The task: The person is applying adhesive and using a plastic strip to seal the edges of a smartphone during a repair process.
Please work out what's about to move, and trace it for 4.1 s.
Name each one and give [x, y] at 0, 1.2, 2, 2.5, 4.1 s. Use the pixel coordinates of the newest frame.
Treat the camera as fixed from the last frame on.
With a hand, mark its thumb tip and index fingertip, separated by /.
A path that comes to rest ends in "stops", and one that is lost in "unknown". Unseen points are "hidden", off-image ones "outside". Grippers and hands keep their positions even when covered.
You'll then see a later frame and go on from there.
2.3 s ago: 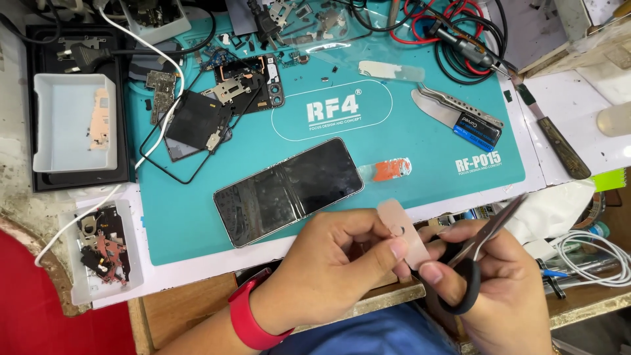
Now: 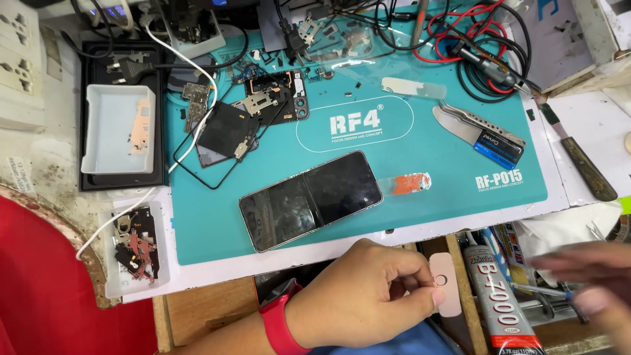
black foldable smartphone: [311, 201] [316, 182] [334, 195] [338, 192] [323, 193]
pale pink plastic strip: [445, 284] [435, 186] [422, 185] [420, 183] [407, 215]
left hand: [434, 292]/[423, 304] [349, 199]/[312, 124] [361, 188]/[318, 139] [357, 190]/[325, 134] [363, 210]/[335, 146]
right hand: [577, 292]/[557, 251] [423, 188]/[423, 177] [418, 178]/[428, 185] [404, 176]/[421, 172] [602, 163]/outside

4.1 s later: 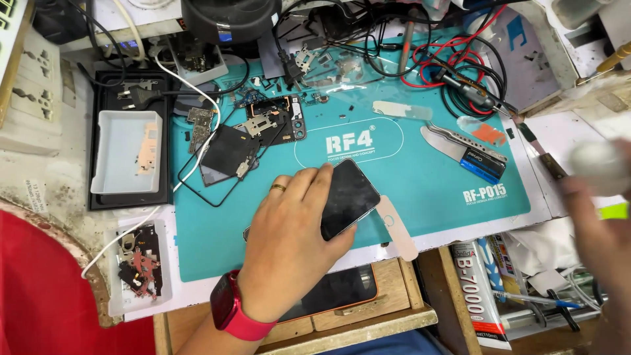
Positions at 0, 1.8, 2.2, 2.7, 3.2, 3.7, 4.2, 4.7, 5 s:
black foldable smartphone: [317, 209] [326, 206] [335, 212] [340, 212] [341, 210] [343, 206] stops
pale pink plastic strip: [396, 228] [400, 189] [397, 188] [395, 190] [393, 194] [388, 202] [381, 204] stops
clear needle-tip squeeze bottle: [597, 166] [583, 159] [583, 159] [583, 159] hidden hidden hidden hidden hidden
left hand: [355, 224]/[328, 165] [353, 232]/[310, 145] [356, 236]/[322, 149] [355, 236]/[328, 153] [360, 248]/[323, 149] [356, 243]/[327, 147] stops
right hand: [571, 177]/[611, 144] [575, 191]/[568, 171] [387, 183]/[386, 203] [387, 187]/[389, 211] [387, 189]/[392, 215] [381, 197]/[392, 230] [379, 200]/[391, 227] [378, 203]/[388, 228] [378, 205]/[388, 230]

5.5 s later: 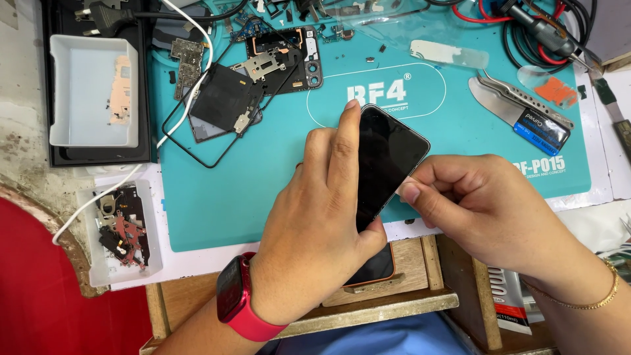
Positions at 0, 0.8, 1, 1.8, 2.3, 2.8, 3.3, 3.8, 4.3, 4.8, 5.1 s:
black foldable smartphone: [372, 177] [371, 177] [371, 177] [373, 175] [362, 169] [368, 171] stops
pale pink plastic strip: [407, 188] [402, 195] [402, 195] [396, 199] [401, 191] stops
left hand: [375, 226]/[356, 103] [377, 220]/[354, 101] [379, 219]/[354, 101] [380, 221]/[353, 101] [383, 204]/[328, 92] [385, 212]/[335, 97] [387, 212]/[339, 99] [388, 218]/[343, 100] [389, 216]/[341, 101] [385, 210]/[335, 98] [386, 212]/[337, 97]
right hand: [405, 186]/[415, 216] [400, 193]/[412, 223] [399, 194]/[411, 224] [394, 202]/[407, 230] [404, 189]/[401, 200] [402, 192]/[402, 200] [402, 193]/[401, 198] [400, 197]/[404, 202] stops

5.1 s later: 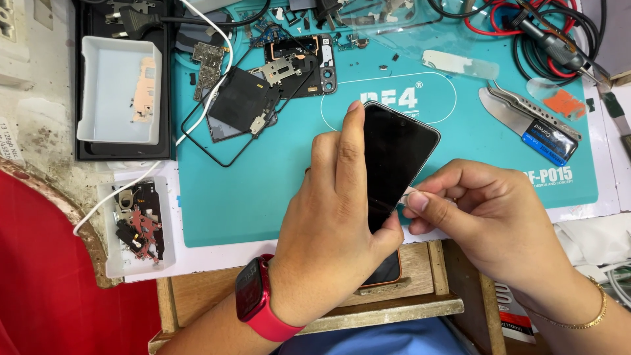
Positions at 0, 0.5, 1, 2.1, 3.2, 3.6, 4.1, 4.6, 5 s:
black foldable smartphone: [383, 177] [386, 179] [380, 176] [383, 179] [389, 186] [385, 184] [388, 186] [382, 191] [379, 193]
pale pink plastic strip: [409, 198] [410, 198] [410, 198] [413, 194] [471, 181] [448, 183] [471, 181] stops
left hand: [397, 214]/[355, 102] [400, 218]/[359, 107] [396, 213]/[351, 104] [398, 218]/[355, 107] [385, 224]/[383, 117] [383, 220]/[379, 114] [389, 227]/[387, 117] [379, 226]/[391, 124] [375, 221]/[393, 127]
right hand: [413, 200]/[416, 202] [412, 201]/[417, 204] [416, 200]/[420, 201] [418, 195]/[428, 199] [446, 176]/[456, 170] [439, 182]/[433, 192] [446, 177]/[439, 186] [441, 184]/[445, 198] [440, 182]/[447, 198]

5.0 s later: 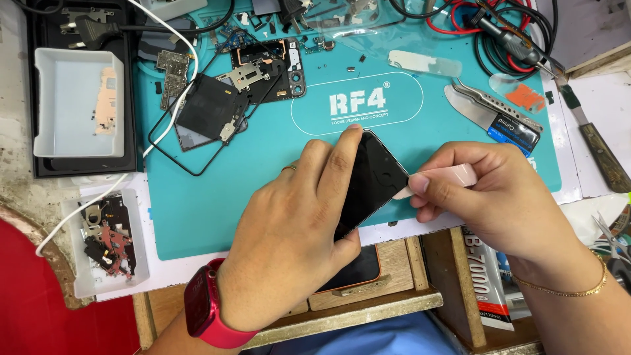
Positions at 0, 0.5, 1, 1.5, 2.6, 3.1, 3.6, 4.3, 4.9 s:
black foldable smartphone: [349, 195] [330, 189] [319, 199] [317, 198] [319, 197] [317, 191] [315, 188] [319, 192] [321, 198]
pale pink plastic strip: [438, 179] [418, 186] [418, 204] [418, 210] [419, 210] [421, 204] [417, 201] [422, 200] [430, 199]
clear needle-tip squeeze bottle: hidden outside outside [518, 171] [511, 160] hidden hidden hidden hidden
left hand: [348, 223]/[357, 130] [331, 222]/[335, 132] [339, 231]/[345, 150] [331, 230]/[342, 152] [327, 231]/[345, 152] [332, 224]/[342, 144] [360, 215]/[346, 142] [364, 219]/[346, 145] [364, 224]/[355, 153]
right hand: [410, 181]/[418, 196] outside outside [522, 176]/[500, 153] [522, 163]/[490, 143] unknown

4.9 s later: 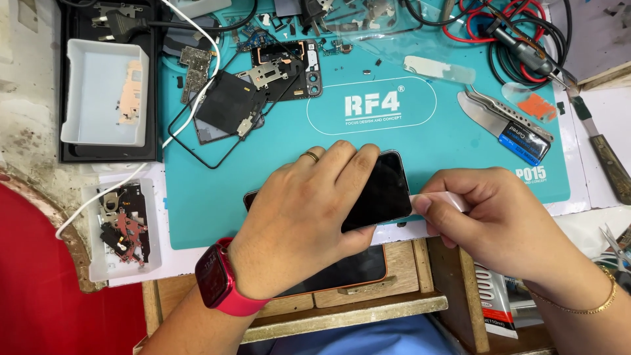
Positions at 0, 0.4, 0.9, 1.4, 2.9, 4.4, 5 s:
black foldable smartphone: [333, 195] [333, 198] [333, 201] [334, 201] [340, 206] [344, 210] [340, 205]
pale pink plastic strip: [440, 202] [445, 213] [446, 211] [447, 217] [450, 209] [452, 218] [448, 213]
left hand: [374, 224]/[370, 153] [377, 230]/[371, 159] [364, 237]/[381, 161] [366, 234]/[380, 160] [371, 241]/[392, 167] [372, 242]/[394, 170] [373, 238]/[385, 165]
right hand: [417, 200]/[431, 232] [419, 216]/[426, 238] [422, 210]/[433, 236] [420, 215]/[429, 239] [425, 212]/[441, 237] [428, 222]/[449, 247] [433, 208]/[441, 242]

